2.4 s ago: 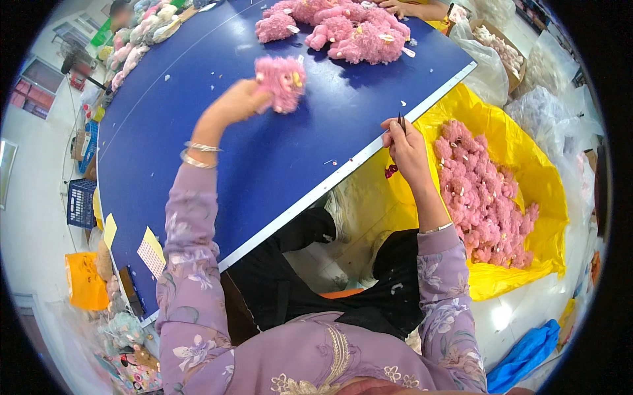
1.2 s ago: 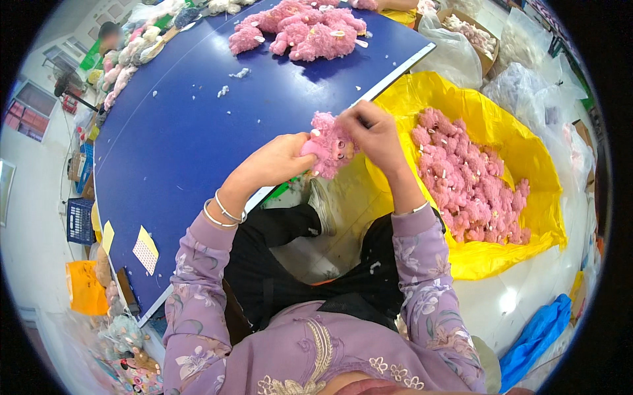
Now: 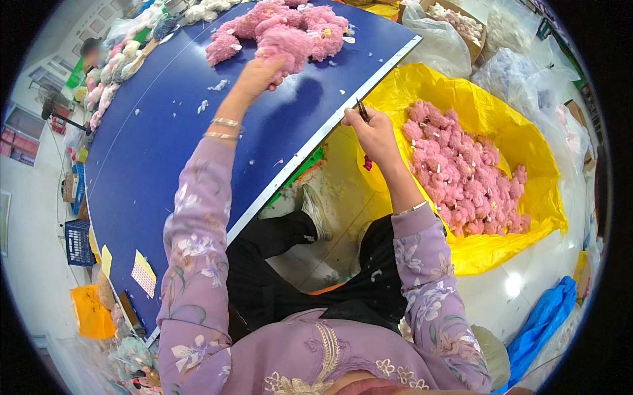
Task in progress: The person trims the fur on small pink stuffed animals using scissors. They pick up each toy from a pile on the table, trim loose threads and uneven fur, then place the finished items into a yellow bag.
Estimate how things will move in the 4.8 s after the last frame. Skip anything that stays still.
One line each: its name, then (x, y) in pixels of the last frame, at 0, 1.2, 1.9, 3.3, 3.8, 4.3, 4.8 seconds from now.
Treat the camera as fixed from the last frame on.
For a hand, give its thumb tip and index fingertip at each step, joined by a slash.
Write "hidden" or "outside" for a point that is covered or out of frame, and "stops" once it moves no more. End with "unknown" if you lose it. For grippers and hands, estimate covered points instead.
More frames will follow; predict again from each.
small black thread scissors with red tassel: (363, 112) (356, 118) hidden (337, 116) (355, 121) (376, 107) hidden
pink plush toy: (282, 49) (313, 139) hidden hidden hidden hidden hidden
pink plush toy: (325, 36) (325, 36) (317, 32) (249, 119) (319, 133) (341, 127) hidden
pink plush toy: hidden (272, 39) (272, 39) (272, 39) (272, 39) (272, 39) (273, 24)
left hand: (285, 57)/(287, 68) (288, 167)/(297, 165) (320, 31)/(310, 20) (255, 140)/(253, 121) (302, 155)/(296, 123) (323, 143)/(318, 108) (298, 31)/(285, 9)
right hand: (349, 113)/(349, 124) (341, 117)/(342, 129) (333, 117)/(330, 122) (320, 119)/(322, 133) (332, 125)/(329, 123) (362, 104)/(346, 101) (325, 121)/(328, 124)

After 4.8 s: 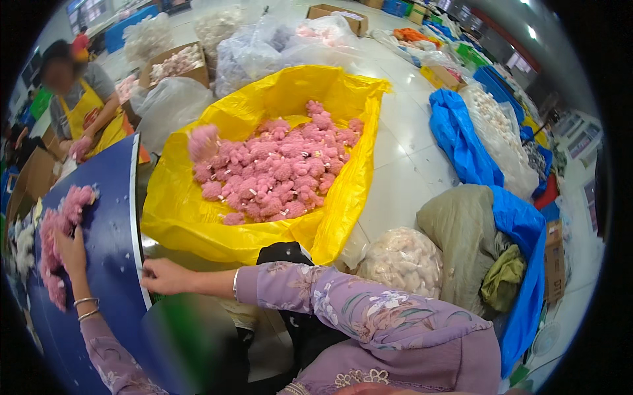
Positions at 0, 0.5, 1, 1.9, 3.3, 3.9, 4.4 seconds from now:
pink plush toy: (59, 242) (62, 250) (80, 293) (129, 351) (120, 184) hidden hidden
pink plush toy: (55, 290) (55, 290) (55, 290) (55, 290) (55, 290) (63, 281) (83, 349)
left hand: (75, 228)/(55, 219) (71, 257)/(54, 250) (82, 303)/(69, 290) (129, 368)/(125, 359) (95, 233)/(79, 216) (71, 279)/(58, 275) (75, 346)/(76, 336)
right hand: (143, 281)/(148, 279) (142, 287)/(145, 285) (146, 289)/(150, 286) (145, 292)/(149, 288) (152, 294)/(154, 293) (149, 294)/(154, 294) (145, 290)/(149, 288)

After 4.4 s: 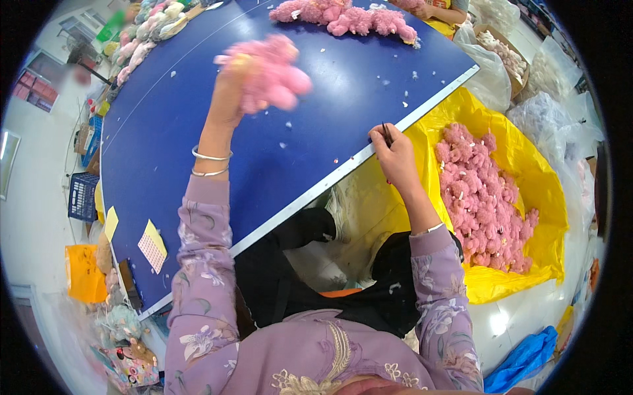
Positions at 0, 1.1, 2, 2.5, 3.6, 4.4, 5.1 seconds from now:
small black thread scissors with red tassel: (387, 136) (409, 151) (398, 143) (395, 137) (415, 146) (423, 136) (421, 139)
pink plush toy: (265, 74) (399, 110) hidden hidden hidden hidden hidden
pink plush toy: (351, 21) (351, 21) (351, 20) (331, 60) (390, 136) (530, 206) hidden
pink plush toy with exposed stuffing: (393, 25) (393, 25) (393, 25) (393, 25) (393, 25) (393, 25) (370, 28)
left hand: (260, 63)/(270, 62) (364, 77)/(381, 82) (337, 31)/(328, 25) (296, 54)/(305, 63) (338, 119)/(340, 117) (415, 99)/(413, 91) (384, 38)/(388, 33)
right hand: (374, 135)/(375, 137) (415, 128)/(396, 133) (387, 139)/(388, 141) (386, 135)/(385, 137) (394, 158)/(389, 137) (410, 134)/(405, 142) (409, 135)/(404, 144)

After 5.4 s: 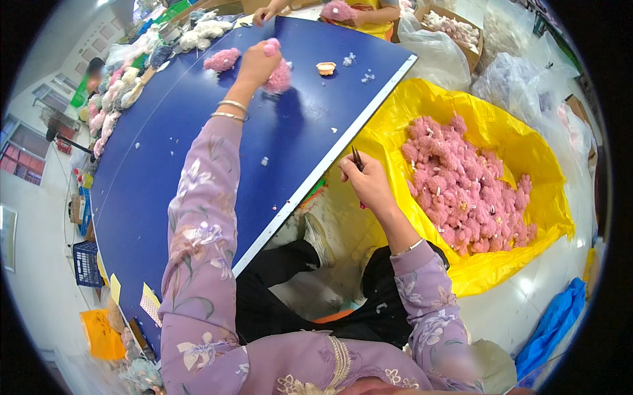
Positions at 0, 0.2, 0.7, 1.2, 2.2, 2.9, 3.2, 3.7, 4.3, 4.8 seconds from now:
small black thread scissors with red tassel: (357, 160) (353, 158) (389, 138) (387, 137) (377, 142) (324, 159) (305, 173) hidden hidden (353, 150)
pink plush toy with exposed stuffing: (276, 71) (299, 85) (328, 101) (290, 90) (295, 47) (295, 47) (295, 47) (295, 47) (303, 47) (305, 162)
left hand: (279, 52)/(278, 48) (290, 64)/(291, 62) (307, 81)/(312, 74) (272, 89)/(280, 86) (286, 171)/(290, 167) (188, 232)/(194, 228) (150, 201)/(141, 198) (235, 108)/(222, 105) (300, 57)/(298, 46) (291, 142)/(305, 136)
right hand: (344, 161)/(343, 170) (339, 160)/(339, 169) (376, 133)/(366, 135) (373, 134)/(365, 143) (362, 141)/(357, 151) (310, 156)/(310, 165) (291, 171)/(294, 179) (271, 228)/(280, 227) (331, 190)/(336, 191) (332, 152)/(332, 144)

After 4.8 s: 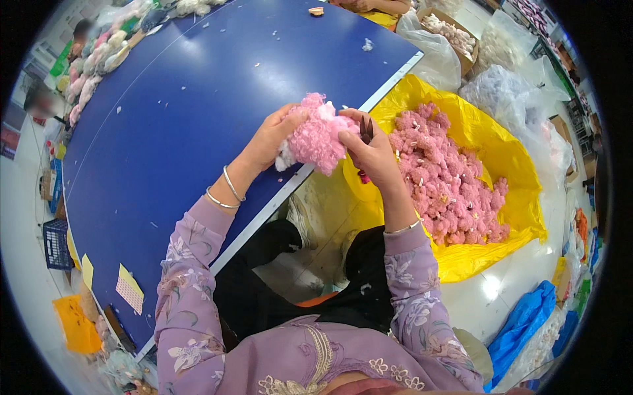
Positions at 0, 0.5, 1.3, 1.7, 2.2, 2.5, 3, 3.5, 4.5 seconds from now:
small black thread scissors with red tassel: (366, 129) (358, 123) (330, 125) (342, 115) (340, 119) (343, 117) (334, 115) (336, 115) (322, 124)
pink plush toy with exposed stuffing: (318, 135) (297, 126) (305, 144) (307, 141) (305, 143) (307, 142) (306, 143) (306, 143) (289, 148)
left hand: (305, 113)/(315, 110) (293, 126)/(283, 102) (296, 135)/(301, 113) (292, 121)/(280, 114) (302, 122)/(297, 136) (295, 123)/(293, 135) (295, 129)/(294, 131) (300, 148)/(301, 126) (296, 164)/(296, 134)
right hand: (347, 128)/(344, 121) (333, 120)/(343, 119) (310, 124)/(319, 125) (324, 115)/(323, 126) (321, 116)/(322, 127) (322, 115)/(323, 126) (311, 119)/(318, 127) (316, 118)/(319, 127) (310, 109)/(314, 128)

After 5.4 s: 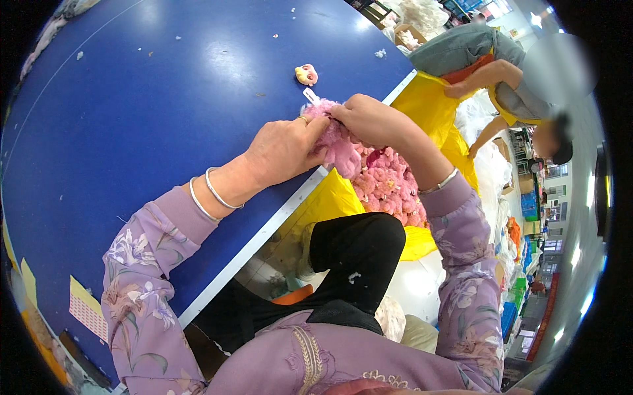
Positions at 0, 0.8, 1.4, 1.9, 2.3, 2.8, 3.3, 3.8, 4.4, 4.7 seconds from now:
small black thread scissors with red tassel: hidden (366, 122) (292, 219) (269, 255) (248, 233) (260, 214) (257, 268) (253, 262) (295, 228) (263, 228)
pink plush toy with exposed stuffing: (332, 136) (295, 155) (267, 260) (246, 276) (223, 261) (225, 254) (224, 250) (224, 255) (230, 253) (232, 256)
left hand: (321, 150)/(322, 125) (293, 145)/(285, 117) (262, 240)/(266, 210) (241, 262)/(243, 232) (212, 244)/(198, 218) (217, 235)/(213, 231) (210, 228)/(208, 226) (214, 230)/(210, 227) (219, 231)/(213, 228) (222, 235)/(222, 233)
right hand: (334, 125)/(345, 126) (344, 126)/(347, 142) (278, 236)/(269, 240) (252, 266)/(261, 262) (228, 245)/(233, 251) (244, 220)/(250, 240) (250, 252)/(261, 277) (249, 244)/(255, 271) (288, 211)/(283, 233) (245, 244)/(257, 244)

